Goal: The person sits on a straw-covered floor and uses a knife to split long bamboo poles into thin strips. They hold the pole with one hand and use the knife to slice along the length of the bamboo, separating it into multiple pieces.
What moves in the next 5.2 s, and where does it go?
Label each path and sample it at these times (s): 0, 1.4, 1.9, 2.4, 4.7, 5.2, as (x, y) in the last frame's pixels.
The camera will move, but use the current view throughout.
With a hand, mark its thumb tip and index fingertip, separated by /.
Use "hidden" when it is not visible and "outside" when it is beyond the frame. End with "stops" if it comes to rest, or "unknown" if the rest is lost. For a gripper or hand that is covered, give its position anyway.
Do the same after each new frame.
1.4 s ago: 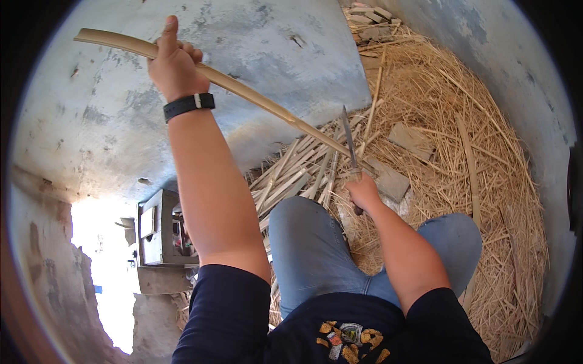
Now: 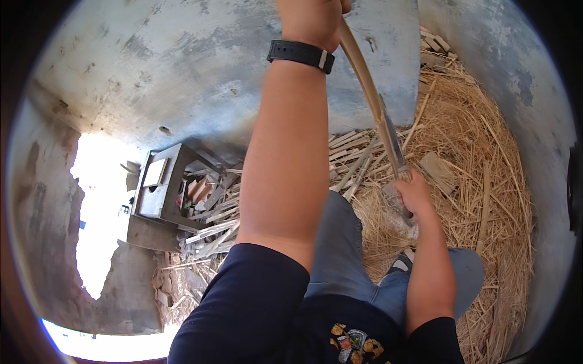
long split bamboo strip: (373, 102) (353, 109) (330, 105) (336, 101) hidden hidden
right hand: (397, 183)/(398, 173) (385, 187)/(389, 183) (380, 185)/(383, 178) (384, 190)/(390, 187) (397, 182)/(398, 181) (398, 182)/(399, 178)

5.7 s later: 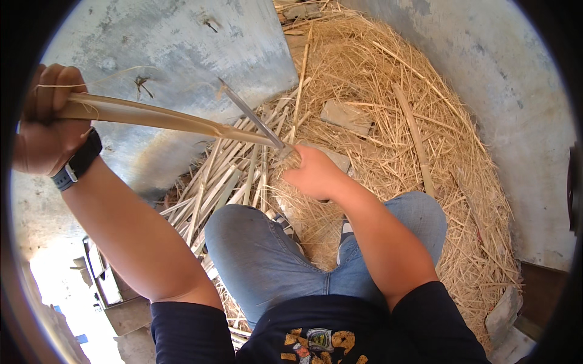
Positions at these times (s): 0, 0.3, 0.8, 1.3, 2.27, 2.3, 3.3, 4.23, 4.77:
long split bamboo strip: (200, 126) (206, 124) (213, 119) (211, 118) (220, 120) (221, 120) (214, 126) (197, 124) (178, 135)
long knife with wooden handle: (262, 127) (249, 125) (248, 122) (244, 120) (290, 84) (291, 85) (292, 95) (260, 135) (264, 153)
right hand: (287, 178)/(286, 156) (290, 183)/(282, 157) (288, 181)/(277, 154) (290, 182)/(281, 153) (319, 138)/(326, 112) (319, 138)/(327, 112) (316, 143)/(326, 123) (280, 177)/(286, 162) (282, 184)/(288, 169)

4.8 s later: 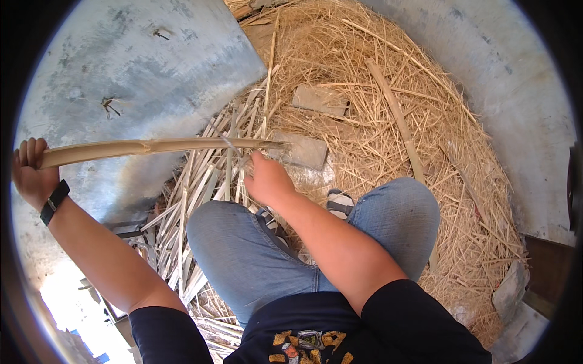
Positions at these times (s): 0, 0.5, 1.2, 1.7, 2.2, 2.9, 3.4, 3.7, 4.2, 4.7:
long split bamboo strip: (146, 146) (147, 146) (149, 146) (148, 141) (146, 96) (272, 14) (336, 18) (373, 27) (400, 44) (401, 47)
long knife with wooden handle: (233, 148) (254, 140) (236, 137) (210, 128) (254, 50) (314, 23) (370, 24) (404, 34) (429, 58) (425, 65)
right hand: (254, 178)/(260, 161) (268, 178)/(271, 163) (258, 177)/(261, 162) (234, 169)/(240, 151) (244, 125)/(253, 103) (289, 86)/(300, 79) (325, 59)/(340, 61) (356, 49)/(368, 54) (402, 43)/(397, 51) (416, 46)/(410, 51)

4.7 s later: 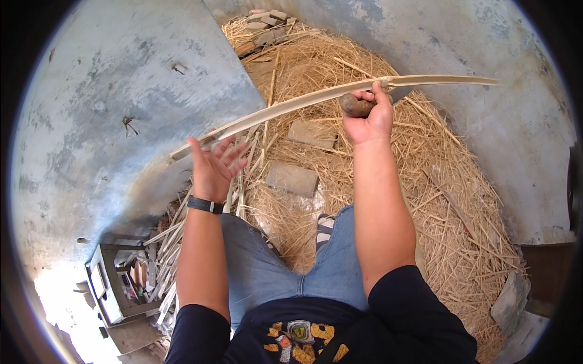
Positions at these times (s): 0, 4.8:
long knife with wooden handle: (387, 96) (220, 150)
right hand: (379, 81)/(374, 87) (239, 190)/(243, 177)

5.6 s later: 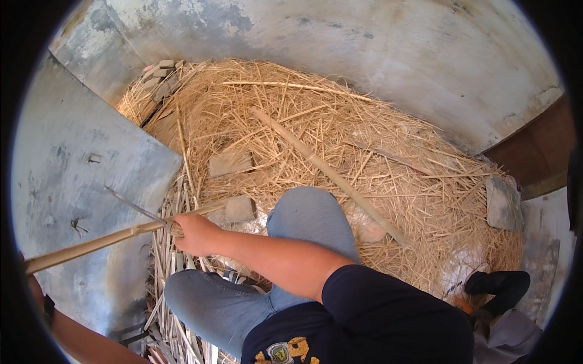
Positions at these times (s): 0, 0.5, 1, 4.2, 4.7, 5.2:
long knife with wooden handle: (148, 214) (134, 226) (145, 222) (190, 231) (164, 228) (188, 236)
right hand: (181, 243)/(181, 232) (173, 255)/(173, 235) (179, 248)/(179, 227) (203, 245)/(205, 233) (190, 253)/(192, 240) (204, 250)/(206, 238)

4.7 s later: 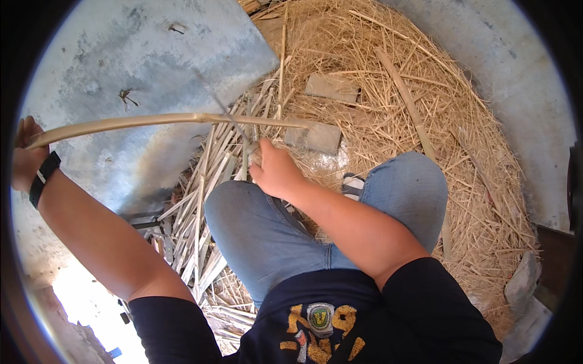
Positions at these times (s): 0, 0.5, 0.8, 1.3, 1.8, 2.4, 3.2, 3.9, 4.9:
long split bamboo strip: hidden hidden (190, 122) (190, 120) (191, 120) (198, 106) (189, 109) (194, 114) (189, 124)
long knife with wooden handle: (237, 127) (259, 145) (242, 136) (222, 121) (237, 116) (240, 103) (226, 102) (260, 116) (286, 123)
right hand: (257, 165)/(264, 152) (272, 167)/(278, 155) (264, 168)/(270, 152) (254, 164)/(257, 149) (267, 152)/(270, 138) (273, 144)/(274, 123) (260, 147)/(261, 129) (265, 153)/(269, 143) (276, 158)/(283, 148)

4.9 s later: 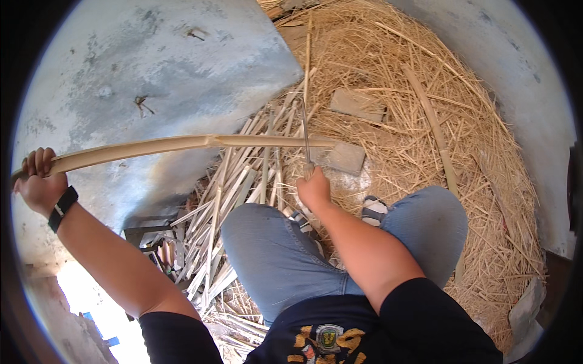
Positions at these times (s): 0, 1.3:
long split bamboo strip: (206, 141) (174, 116)
long knife with wooden handle: (307, 144) (225, 115)
right hand: (296, 180)/(303, 170) (261, 173)/(265, 160)

